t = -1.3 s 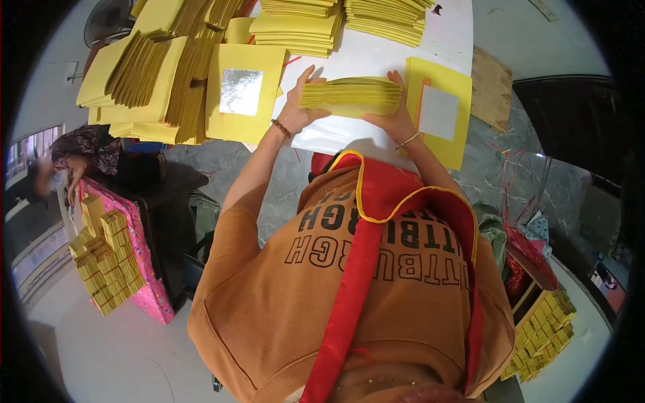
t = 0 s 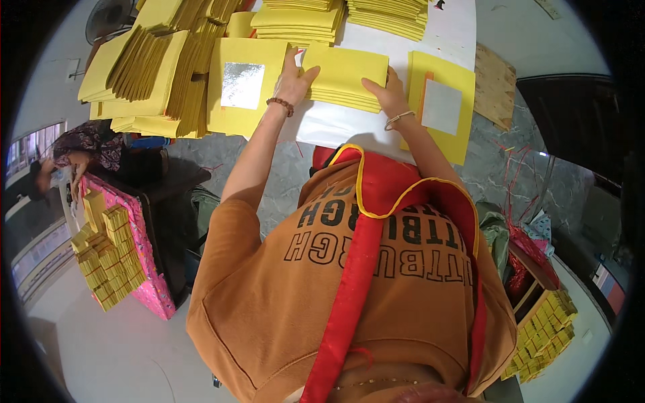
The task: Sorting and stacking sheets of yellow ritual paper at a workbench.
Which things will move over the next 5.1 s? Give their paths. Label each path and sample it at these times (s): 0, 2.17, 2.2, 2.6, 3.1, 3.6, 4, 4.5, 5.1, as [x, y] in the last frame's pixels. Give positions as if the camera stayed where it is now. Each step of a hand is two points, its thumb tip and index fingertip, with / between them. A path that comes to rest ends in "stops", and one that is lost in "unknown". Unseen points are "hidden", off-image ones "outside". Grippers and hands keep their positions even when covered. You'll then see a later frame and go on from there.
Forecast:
stack of folded yellow paper: [345, 77] [328, 75] stops
left hand: [318, 69]/[295, 51] [398, 116]/[396, 93] [400, 113]/[395, 92] [405, 122]/[410, 101] [410, 139]/[410, 135] [407, 128]/[404, 129] [404, 122]/[402, 125] stops
right hand: [363, 81]/[372, 67] [459, 124]/[463, 115] [456, 124]/[461, 115] [453, 127]/[464, 112] [453, 125]/[457, 117] [461, 120]/[453, 118] [469, 127]/[456, 119] [448, 137]/[455, 118] [449, 137]/[455, 118]

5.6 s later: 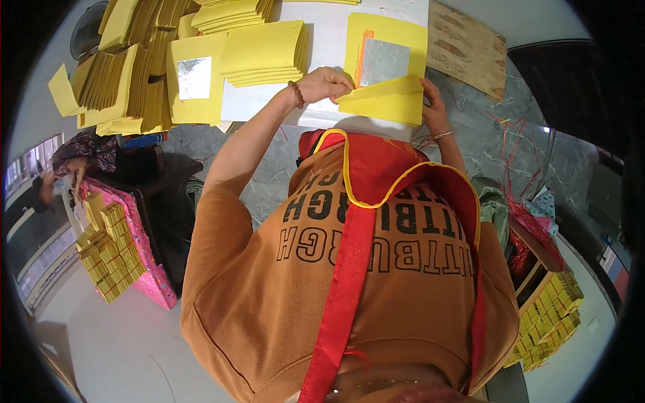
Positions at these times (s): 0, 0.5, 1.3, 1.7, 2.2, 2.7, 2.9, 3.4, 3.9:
yellow foil paper bundle: [384, 68] [384, 68] [384, 68] [384, 68] [385, 68] [385, 65] [386, 63] [380, 91] [380, 77]
left hand: [348, 91]/[352, 94] [348, 93]/[353, 97] [357, 92]/[360, 87] [358, 103]/[379, 92] [356, 113]/[376, 95] [357, 84]/[356, 65] [348, 79]/[358, 64] [340, 112]/[351, 104] [343, 81]/[335, 62]
right hand: [411, 101]/[416, 79] [412, 101]/[416, 79] [413, 96]/[415, 79] [415, 92]/[416, 79] [416, 91]/[416, 78] [409, 90]/[414, 80] [411, 89]/[415, 81] [406, 124]/[406, 113] [406, 93]/[417, 72]

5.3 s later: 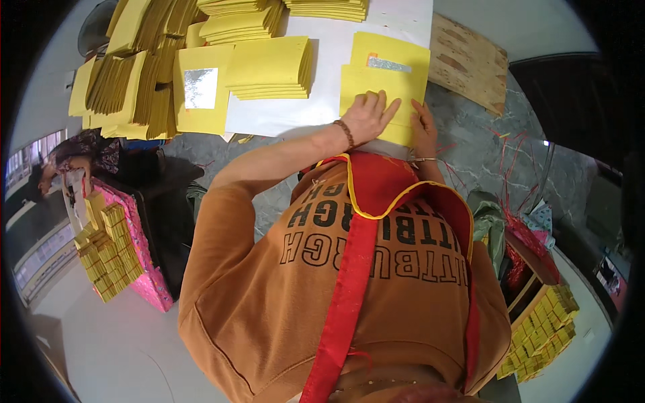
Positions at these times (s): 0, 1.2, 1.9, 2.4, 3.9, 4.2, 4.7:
yellow foil paper bundle: [382, 93] [268, 60] [261, 57] stops
left hand: [379, 116]/[394, 98] [260, 88]/[278, 58] [354, 110]/[355, 106] [351, 103]/[349, 104] [348, 130]/[366, 116] [355, 116]/[354, 110] [357, 111]/[364, 79]
right hand: [411, 115]/[414, 101] [418, 112]/[428, 101] [423, 110]/[406, 110] [428, 110]/[410, 104] [411, 114]/[411, 104] [418, 111]/[414, 102] [409, 116]/[410, 104]

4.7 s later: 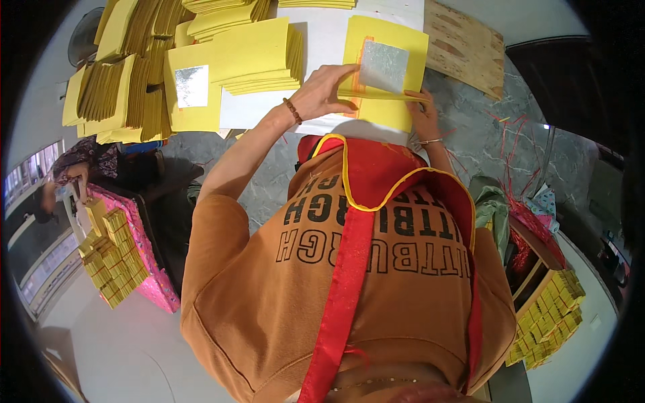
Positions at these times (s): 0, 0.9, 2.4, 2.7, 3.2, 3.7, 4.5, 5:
yellow foil paper bundle: [383, 68] [378, 79] [378, 79] [383, 68] [252, 52] [256, 56] [249, 49] [249, 49]
left hand: [352, 98]/[357, 66] [342, 81]/[337, 81] [371, 98]/[381, 77] [362, 80]/[371, 61] [236, 68]/[249, 46] [246, 81]/[255, 54] [344, 116]/[356, 102] [346, 101]/[347, 97]
right hand: [406, 102]/[407, 89] [401, 91]/[419, 74] [409, 98]/[410, 85] [430, 95]/[432, 80] [402, 101]/[407, 87] [404, 102]/[406, 89] [406, 103]/[408, 93] [418, 98]/[408, 93]

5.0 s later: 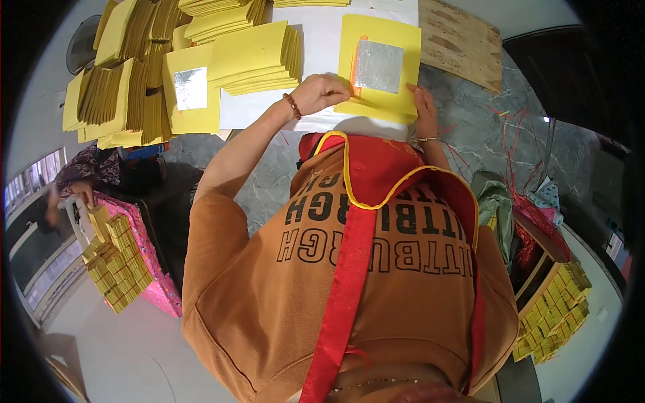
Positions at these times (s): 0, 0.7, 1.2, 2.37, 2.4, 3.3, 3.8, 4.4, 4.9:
yellow foil paper bundle: [378, 69] [379, 66] [384, 61] [374, 78] [374, 78] [374, 82] [394, 67] [248, 51] [251, 56]
left hand: [345, 97]/[346, 94] [345, 90]/[346, 91] [348, 73]/[348, 65] [340, 88]/[340, 71] [340, 89]/[341, 71] [373, 108]/[382, 84] [367, 74]/[386, 58] [231, 69]/[250, 45] [238, 81]/[256, 51]
right hand: [417, 93]/[407, 88] [405, 102]/[407, 91] [412, 88]/[415, 78] [400, 85]/[410, 74] [400, 86]/[409, 75] [404, 99]/[408, 85] [432, 94]/[428, 80] [410, 98]/[413, 83] [407, 94]/[410, 82]

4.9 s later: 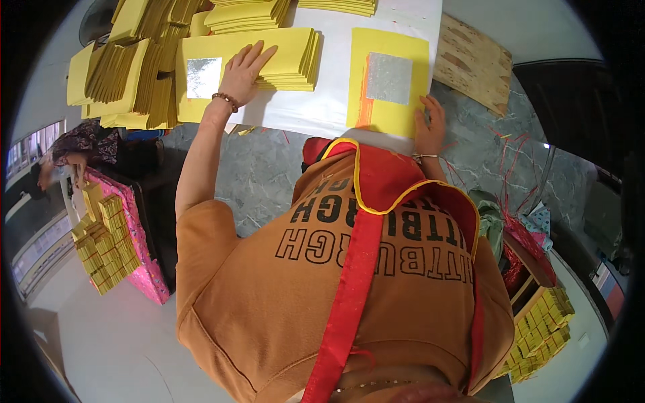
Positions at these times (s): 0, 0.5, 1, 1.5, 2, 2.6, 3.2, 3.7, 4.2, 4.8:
yellow foil paper bundle: [388, 81] [388, 79] [393, 75] [392, 74] [399, 74] [391, 98] [386, 92] [385, 94] [385, 95] [397, 69]
left hand: [251, 76]/[274, 48] [358, 128]/[367, 109] [360, 98]/[357, 95] [359, 91]/[357, 93] [362, 81]/[367, 73] [354, 104]/[350, 105] [355, 94]/[347, 92] [385, 129]/[394, 98] [382, 125]/[390, 98] [364, 68]/[389, 56]
right hand: [417, 111]/[421, 99] [408, 114]/[415, 105] [430, 107]/[414, 102] [419, 98]/[412, 96] [421, 102]/[424, 93] [409, 121]/[413, 110] [406, 106]/[417, 90] [405, 105]/[412, 91] [412, 113]/[416, 100] [441, 110]/[437, 97]

